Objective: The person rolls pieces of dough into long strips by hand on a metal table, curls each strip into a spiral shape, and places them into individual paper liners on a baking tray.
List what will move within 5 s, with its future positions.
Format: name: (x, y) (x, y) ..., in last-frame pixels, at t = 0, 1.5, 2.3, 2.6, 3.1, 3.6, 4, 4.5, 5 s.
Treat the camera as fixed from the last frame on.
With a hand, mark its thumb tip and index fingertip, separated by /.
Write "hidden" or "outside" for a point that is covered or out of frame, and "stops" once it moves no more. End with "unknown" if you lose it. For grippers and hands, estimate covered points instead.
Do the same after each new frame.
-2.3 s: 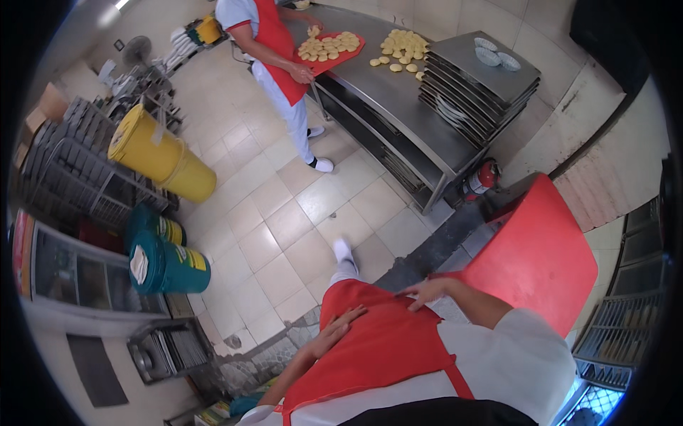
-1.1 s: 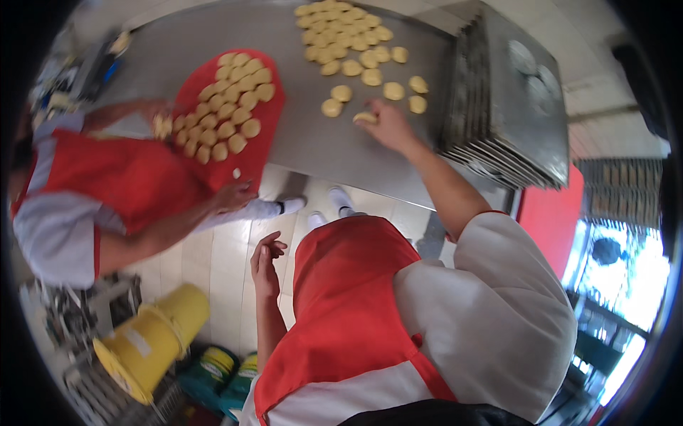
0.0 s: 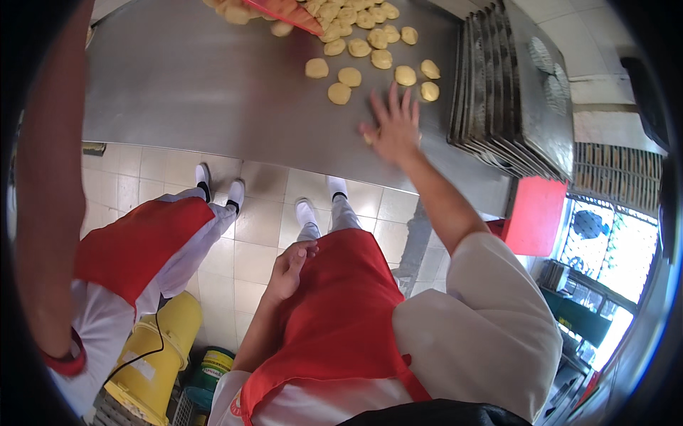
yellow dough piece: (371, 136) (367, 155) (370, 155) (382, 201) (427, 225) (501, 165) (541, 91) (555, 92) (555, 92)
left hand: (303, 248)/(315, 246) (362, 179)/(358, 143) (321, 167)/(320, 152) (376, 177)/(367, 158) (417, 223)/(419, 195) (515, 168)/(517, 130) (468, 90)/(452, 57) (435, 32)/(424, 6) (236, 153)/(226, 128)
right hand: (363, 127)/(381, 92) (371, 180)/(383, 145) (415, 166)/(415, 145) (414, 210)/(407, 203) (451, 214)/(448, 203) (519, 174)/(513, 156) (553, 90)/(552, 84) (491, 157)/(443, 117) (295, 149)/(249, 162)

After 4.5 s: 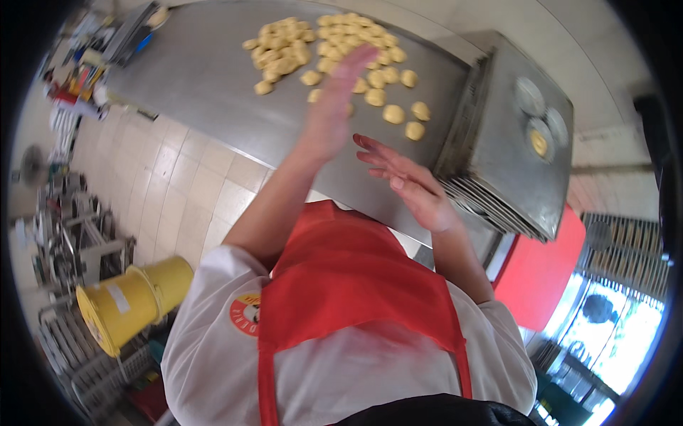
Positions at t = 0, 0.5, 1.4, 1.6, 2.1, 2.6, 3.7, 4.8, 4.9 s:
yellow dough piece: (316, 97) (316, 97) (357, 152) (341, 174) hidden hidden (354, 149) (333, 212) (336, 206)
left hand: (344, 72)/(366, 51) (244, 147)/(243, 127) (315, 261)/(332, 260) (263, 192)/(270, 188) (238, 192)/(250, 188) (289, 183)/(302, 167) (346, 128)/(339, 97) (316, 201)/(318, 195) (315, 195)/(320, 191)
right hand: (397, 177)/(373, 143) (261, 148)/(241, 152) (358, 163)/(370, 153) (344, 184)/(360, 169) (355, 139)/(393, 133) (378, 127)/(404, 115) (370, 136)/(395, 118) (309, 195)/(317, 186) (322, 188)/(331, 182)

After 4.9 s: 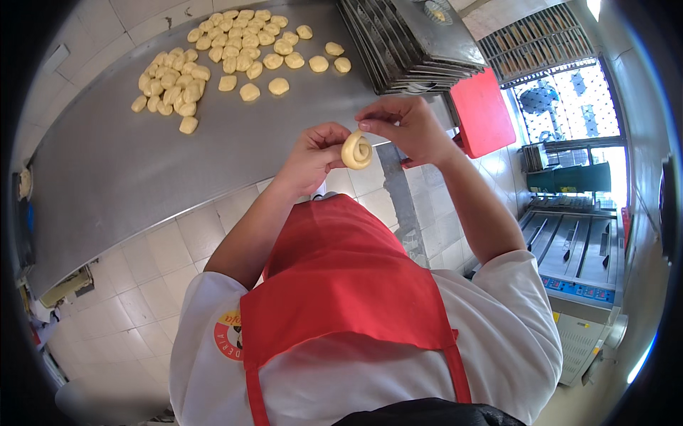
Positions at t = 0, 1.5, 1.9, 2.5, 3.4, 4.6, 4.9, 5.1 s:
yellow dough piece: (356, 151) (435, 1) stops
yellow dough piece: (279, 86) (302, 113) hidden hidden (300, 147) (299, 153) (306, 151) (321, 155)
left hand: (350, 147)/(351, 140) (313, 102)/(306, 103) (280, 166)/(265, 151) (277, 177)/(269, 164) (308, 150)/(298, 123) (282, 183)/(275, 152) (267, 169)/(264, 163) (316, 166)/(310, 154)
right hand: (364, 127)/(361, 121) (319, 110)/(318, 95) (294, 178)/(298, 144) (287, 127)/(298, 92) (313, 151)/(310, 121) (332, 156)/(331, 132) (350, 168)/(349, 166) (349, 144)/(345, 135)

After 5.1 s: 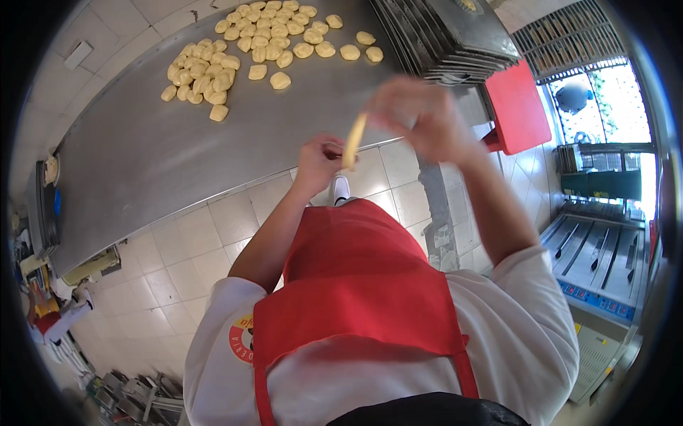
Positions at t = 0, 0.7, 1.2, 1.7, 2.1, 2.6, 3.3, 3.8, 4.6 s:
yellow dough piece: (468, 4) (468, 4) (468, 4) (468, 4) (480, 5) (540, 85) (512, 109) stops
yellow dough piece: outside outside outside outside outside (543, 65) (512, 96) stops
yellow dough piece: (353, 143) (395, 121) outside outside outside (523, 57) (503, 94) stops
yellow dough piece: (280, 81) (280, 81) (280, 81) (280, 81) (280, 81) (280, 81) (280, 81) (280, 81) (281, 109)
metal baking tray: (464, 21) (464, 21) (464, 21) (461, 8) (473, 12) (536, 81) (509, 108) stops
fluted baking liner: (468, 4) (468, 4) (468, 4) (468, 4) (482, 4) (545, 83) (512, 110) stops
fluted baking liner: outside outside outside outside outside (544, 65) (512, 96) stops
fluted baking liner: outside outside outside outside outside (526, 55) (503, 94) stops
left hand: (348, 154)/(342, 142) (389, 108)/(395, 106) outside (424, 22)/(415, 20) (457, 18)/(446, 12) (526, 102)/(520, 93) (495, 130)/(490, 122) (406, 113)/(414, 103) (285, 111)/(270, 112)
right hand: (379, 132)/(375, 123) (415, 106)/(404, 107) outside outside (508, 18)/(499, 18) (564, 91)/(554, 90) (522, 115)/(521, 112) (420, 122)/(406, 101) (284, 113)/(272, 99)

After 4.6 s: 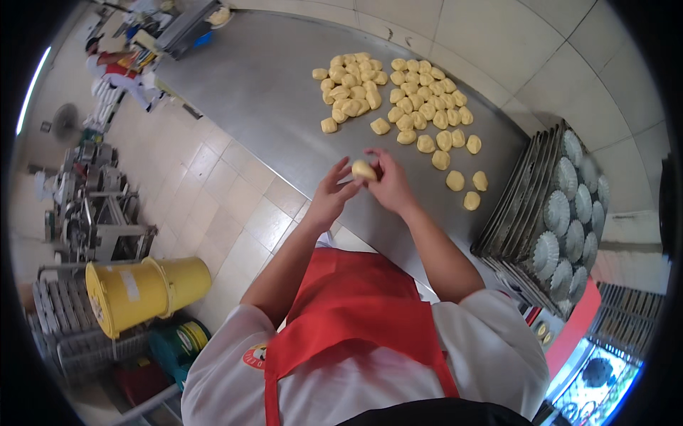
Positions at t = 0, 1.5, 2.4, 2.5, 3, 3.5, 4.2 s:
yellow dough piece: (364, 170) (399, 217) (397, 210) (406, 196) (390, 204) (384, 225) (375, 250)
left hand: (356, 176)/(354, 165) (385, 262)/(406, 237) (407, 190)/(408, 158) (418, 172)/(420, 140) (394, 172)/(397, 143) (339, 208)/(348, 195) (376, 246)/(379, 239)
right hand: (361, 176)/(366, 157) (374, 219)/(404, 205) (407, 211)/(432, 197) (421, 191)/(445, 177) (407, 214)/(434, 200) (416, 252)/(424, 241) (385, 238)/(395, 228)

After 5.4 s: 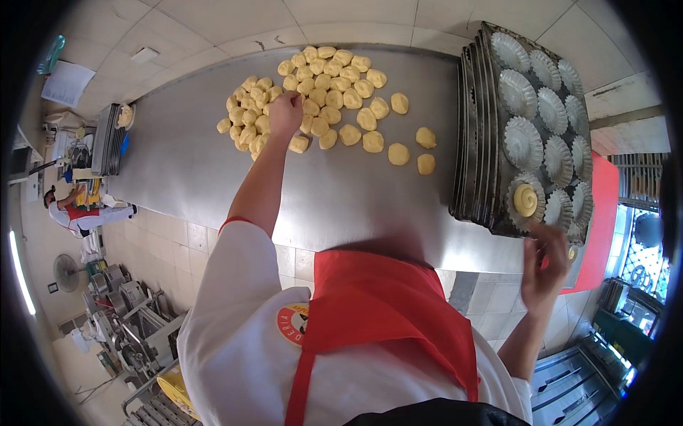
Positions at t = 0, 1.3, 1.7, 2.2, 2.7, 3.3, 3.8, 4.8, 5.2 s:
yellow dough piece: hidden (355, 185) (342, 225) (337, 194) (332, 195) (335, 210) (337, 222) (341, 215) (326, 235)
left hand: (299, 97)/(298, 95) (339, 182)/(343, 171) (334, 228)/(333, 214) (271, 237)/(266, 223) (287, 258)/(285, 240) (345, 163)/(328, 134) (334, 203)/(324, 175) (317, 223)/(309, 198) (300, 232)/(299, 222)
right hand: (527, 242)/(533, 225) (354, 197)/(363, 172) (344, 236)/(343, 218) (315, 160)/(338, 130) (318, 157)/(341, 128) (347, 173)/(359, 146) (342, 220)/(354, 194) (366, 232)/(370, 205) (364, 274)/(364, 266)

